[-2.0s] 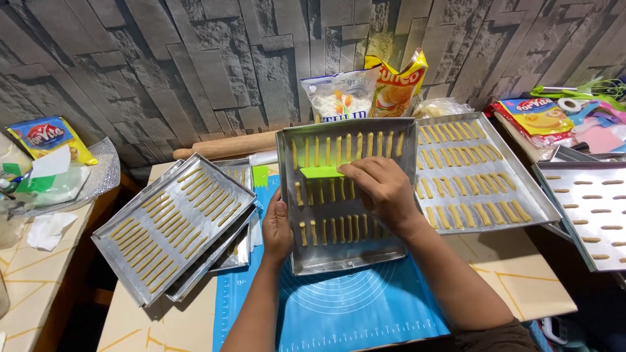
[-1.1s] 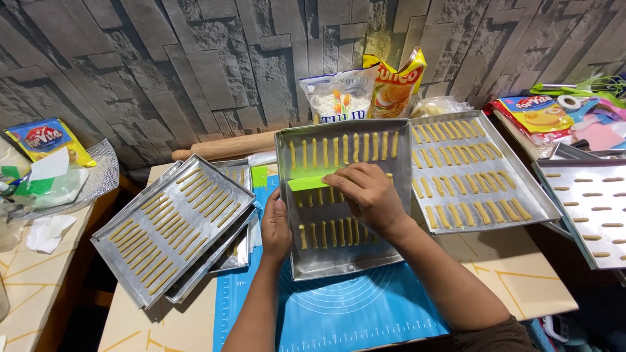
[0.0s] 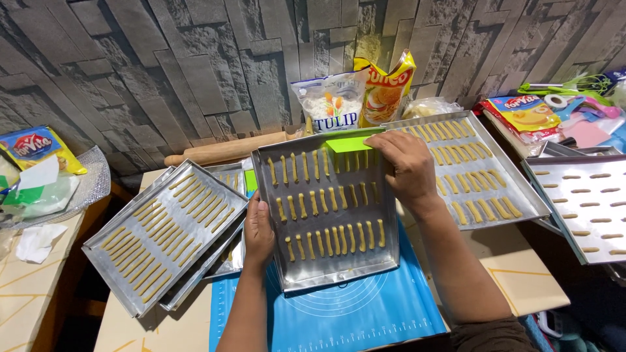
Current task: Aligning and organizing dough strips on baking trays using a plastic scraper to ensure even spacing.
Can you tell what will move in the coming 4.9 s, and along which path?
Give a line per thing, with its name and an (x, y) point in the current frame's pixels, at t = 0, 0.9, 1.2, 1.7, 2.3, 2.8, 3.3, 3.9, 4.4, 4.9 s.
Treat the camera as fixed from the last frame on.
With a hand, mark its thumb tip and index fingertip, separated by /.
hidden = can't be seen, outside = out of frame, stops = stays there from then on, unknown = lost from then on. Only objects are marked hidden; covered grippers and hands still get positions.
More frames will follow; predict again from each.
green plastic scraper: (349, 145) (346, 147) (339, 156) (325, 163) (306, 163) (297, 166) (312, 158) (319, 173) (306, 182) (314, 173)
metal tray of short dough strips: (329, 209) (331, 210) (334, 212) (339, 216) (340, 216) (341, 217) (339, 217) (330, 229) stops
left hand: (265, 204)/(271, 184) (267, 206)/(272, 184) (267, 207)/(273, 186) (272, 206)/(281, 187) (272, 206)/(281, 188) (274, 206)/(282, 188) (273, 204)/(282, 190) (268, 206)/(276, 206) stops
right hand: (380, 146)/(363, 140) (371, 151)/(359, 144) (362, 157)/(351, 153) (350, 164)/(334, 160) (329, 163)/(320, 157) (323, 159)/(312, 157) (332, 162)/(329, 159) (324, 187)/(325, 156) (314, 196)/(307, 180) (320, 190)/(314, 173)

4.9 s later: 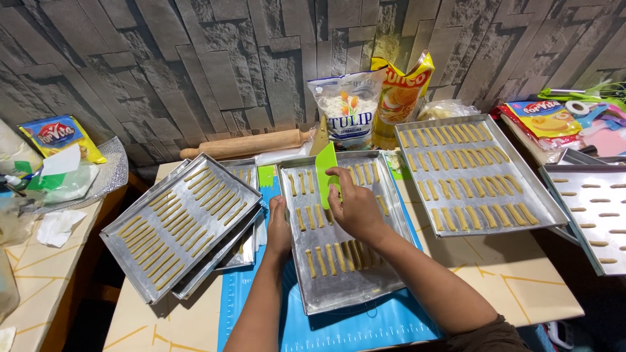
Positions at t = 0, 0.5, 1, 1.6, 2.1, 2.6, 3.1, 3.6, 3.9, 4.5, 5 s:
green plastic scraper: (327, 172) (317, 176) (334, 165) (331, 167) (329, 169) (332, 168) (328, 171) (343, 164) (337, 167) (340, 162) (359, 160)
right hand: (332, 189)/(326, 172) (324, 197)/(318, 182) (340, 183)/(336, 166) (338, 184)/(333, 169) (335, 187)/(330, 174) (339, 185)/(333, 173) (336, 187)/(331, 175) (351, 177)/(346, 169) (345, 182)/(339, 175) (346, 182)/(342, 176) (366, 169)/(366, 144)

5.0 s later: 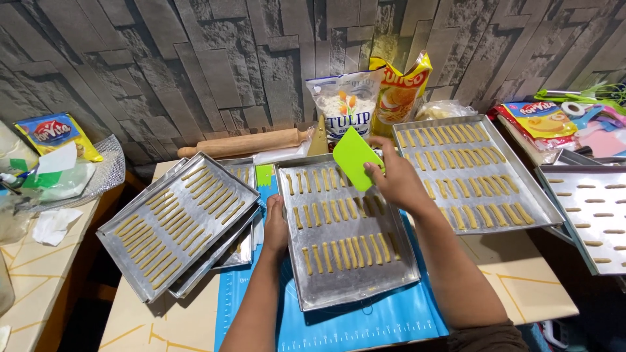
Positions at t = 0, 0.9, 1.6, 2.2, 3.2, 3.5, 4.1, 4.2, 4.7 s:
green plastic scraper: (357, 158) (349, 172) (353, 153) (342, 159) (347, 154) (341, 156) (343, 156) (342, 157) (336, 161)
metal tray of short dough strips: (343, 229) (342, 226) (338, 220) (333, 212) stops
left hand: (280, 201)/(287, 204) (273, 193)/(288, 194) (269, 194)/(284, 192) (267, 192)/(279, 194) stops
right hand: (364, 168)/(365, 143) (366, 166)/(362, 157) (367, 156)/(369, 149) (349, 172)/(355, 163) (354, 169)/(359, 155) (345, 177)/(349, 162) (349, 174)/(354, 158) (347, 176)/(352, 160) (342, 181)/(346, 163)

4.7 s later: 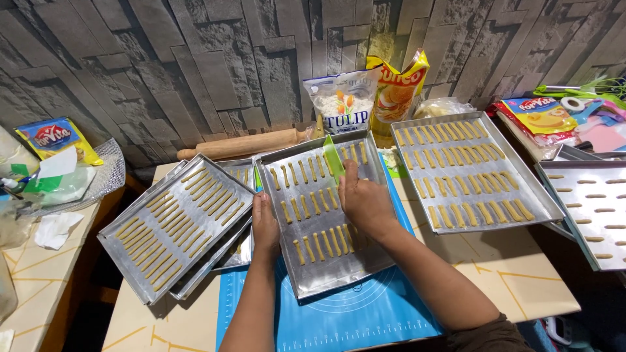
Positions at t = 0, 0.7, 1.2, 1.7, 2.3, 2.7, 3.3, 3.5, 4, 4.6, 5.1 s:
green plastic scraper: (334, 161) (340, 155) (340, 156) (346, 151) (341, 156) (343, 155) (344, 152) (342, 152) (336, 156) (344, 150) (344, 151)
right hand: (340, 182)/(344, 164) (346, 176)/(350, 156) (347, 175)/(353, 155) (353, 171)/(359, 151) (349, 173)/(353, 155) (350, 172)/(355, 153) (352, 170)/(356, 151) (349, 171)/(354, 152) (343, 177)/(345, 157) (351, 169)/(356, 150) (352, 169)/(355, 151)

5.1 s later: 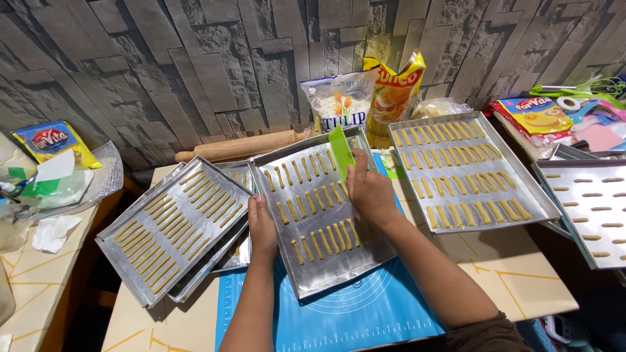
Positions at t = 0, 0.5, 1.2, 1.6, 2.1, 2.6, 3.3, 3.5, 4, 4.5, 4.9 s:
green plastic scraper: (341, 152) (349, 147) (347, 147) (343, 151) (350, 147) (351, 148) (352, 146) (364, 142) (359, 145) stops
right hand: (349, 170)/(353, 152) (356, 165)/(362, 146) (353, 167)/(358, 148) (350, 169)/(354, 150) (354, 165)/(362, 144) (358, 165)/(364, 147) (359, 164)/(363, 146) (370, 158)/(376, 142) (364, 162)/(369, 148) stops

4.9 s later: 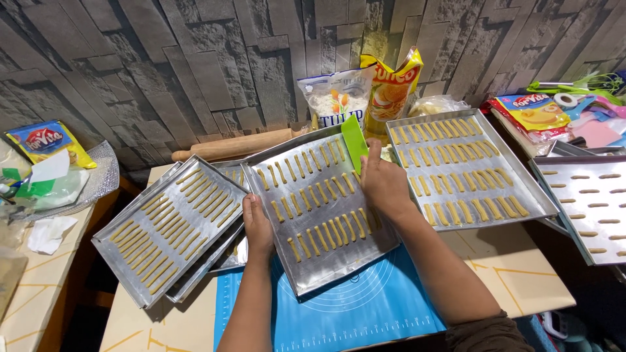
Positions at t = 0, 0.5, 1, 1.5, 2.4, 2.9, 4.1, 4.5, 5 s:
green plastic scraper: (354, 143) (355, 153) (348, 160) (349, 154) (354, 155) (361, 191) (365, 200) (364, 201) (367, 206)
metal tray of short dough strips: (322, 205) (314, 199) (308, 199) (318, 206) (337, 239) (342, 240) (348, 239) stops
metal tray of long dough strips: (170, 230) (170, 230) (170, 230) (170, 230) (170, 230) (170, 230) (167, 229) (150, 224) (211, 178)
left hand: (253, 196)/(265, 200) (246, 197)/(258, 195) (243, 197)/(256, 195) (250, 195)/(264, 197) (277, 211)/(273, 206) (276, 214)/(276, 207) (99, 254)/(107, 257) (66, 253)/(79, 251) (128, 213)/(134, 211)
right hand: (361, 159)/(367, 144) (364, 174)/(369, 159) (360, 185)/(358, 172) (360, 172)/(364, 161) (371, 177)/(374, 171) (374, 212)/(371, 202) (378, 205)/(366, 198) stops

